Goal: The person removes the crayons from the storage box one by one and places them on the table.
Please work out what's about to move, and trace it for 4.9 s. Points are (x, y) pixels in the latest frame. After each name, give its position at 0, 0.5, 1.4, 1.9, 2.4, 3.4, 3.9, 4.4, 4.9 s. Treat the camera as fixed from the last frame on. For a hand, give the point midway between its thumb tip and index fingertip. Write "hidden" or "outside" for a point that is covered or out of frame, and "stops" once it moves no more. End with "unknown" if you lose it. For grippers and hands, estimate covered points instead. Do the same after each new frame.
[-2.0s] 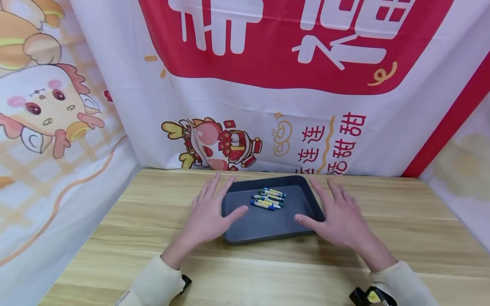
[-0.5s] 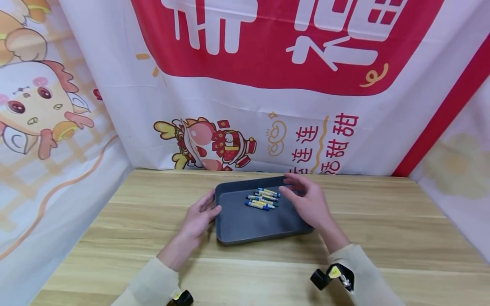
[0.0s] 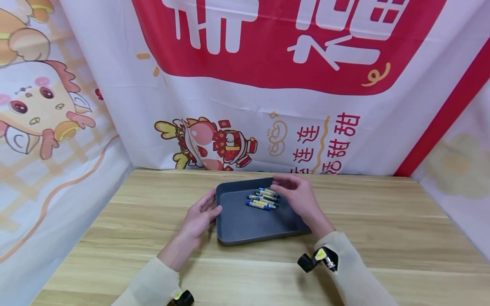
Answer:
dark green crayon with yellow wrapper: hidden hidden (265, 192) (266, 192) (272, 187) (319, 184) (326, 191) stops
right hand: (269, 181) (266, 183) (264, 192) (263, 191) (270, 187) (316, 184) (323, 191) (325, 194) (325, 194)

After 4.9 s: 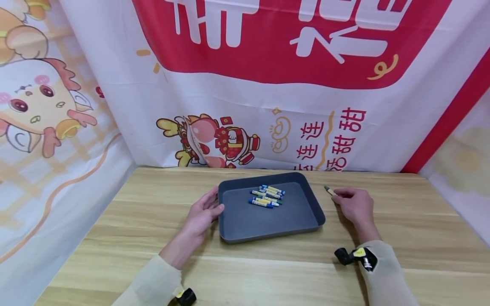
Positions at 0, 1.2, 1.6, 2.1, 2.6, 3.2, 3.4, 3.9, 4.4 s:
right hand: (330, 192) (321, 180) (308, 177) (286, 180) (276, 181) (273, 184) (272, 183) (272, 186) (272, 188)

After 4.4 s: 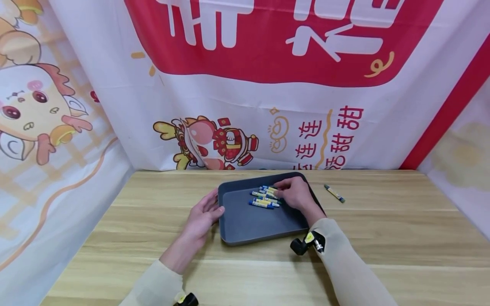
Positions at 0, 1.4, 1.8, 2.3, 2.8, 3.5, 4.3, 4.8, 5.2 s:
light blue crayon with yellow wrapper: (272, 190) (274, 184) (279, 180) (294, 176) (314, 177) (330, 177) (335, 189) stops
right hand: (271, 189) (272, 184) (277, 180) (292, 175) (309, 174) (327, 177) (331, 187) stops

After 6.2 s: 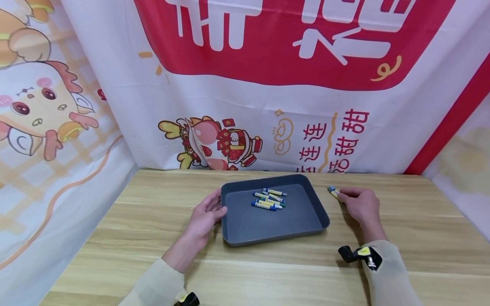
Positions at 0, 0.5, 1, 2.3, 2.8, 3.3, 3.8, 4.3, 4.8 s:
right hand: (336, 191) (336, 186) (319, 178) (276, 182) (271, 186) (269, 189) stops

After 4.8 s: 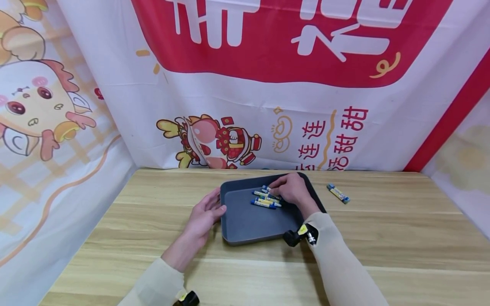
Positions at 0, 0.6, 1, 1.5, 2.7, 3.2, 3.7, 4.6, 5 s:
dark blue crayon with yellow wrapper: (269, 190) (274, 182) (282, 179) (298, 179) (340, 183) (341, 190) stops
right hand: (267, 188) (271, 181) (279, 177) (295, 177) (335, 181) (337, 185) (339, 186) (339, 185) (337, 176)

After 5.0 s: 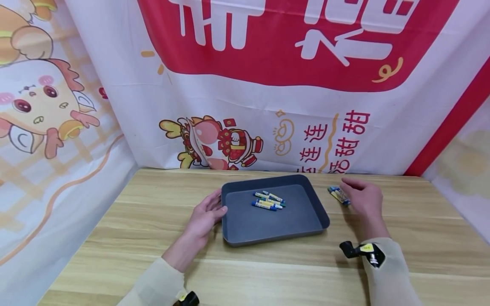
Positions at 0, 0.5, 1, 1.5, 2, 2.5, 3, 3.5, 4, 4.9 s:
gray-blue crayon with yellow wrapper: (273, 196) (273, 196) (273, 196) (273, 196) (273, 196) (273, 196) (272, 195) (271, 194) (271, 195) (278, 187)
right hand: (338, 180) (325, 177) (307, 177) (292, 177) (279, 180) (271, 187) (268, 191) (267, 193) (267, 193) (274, 187)

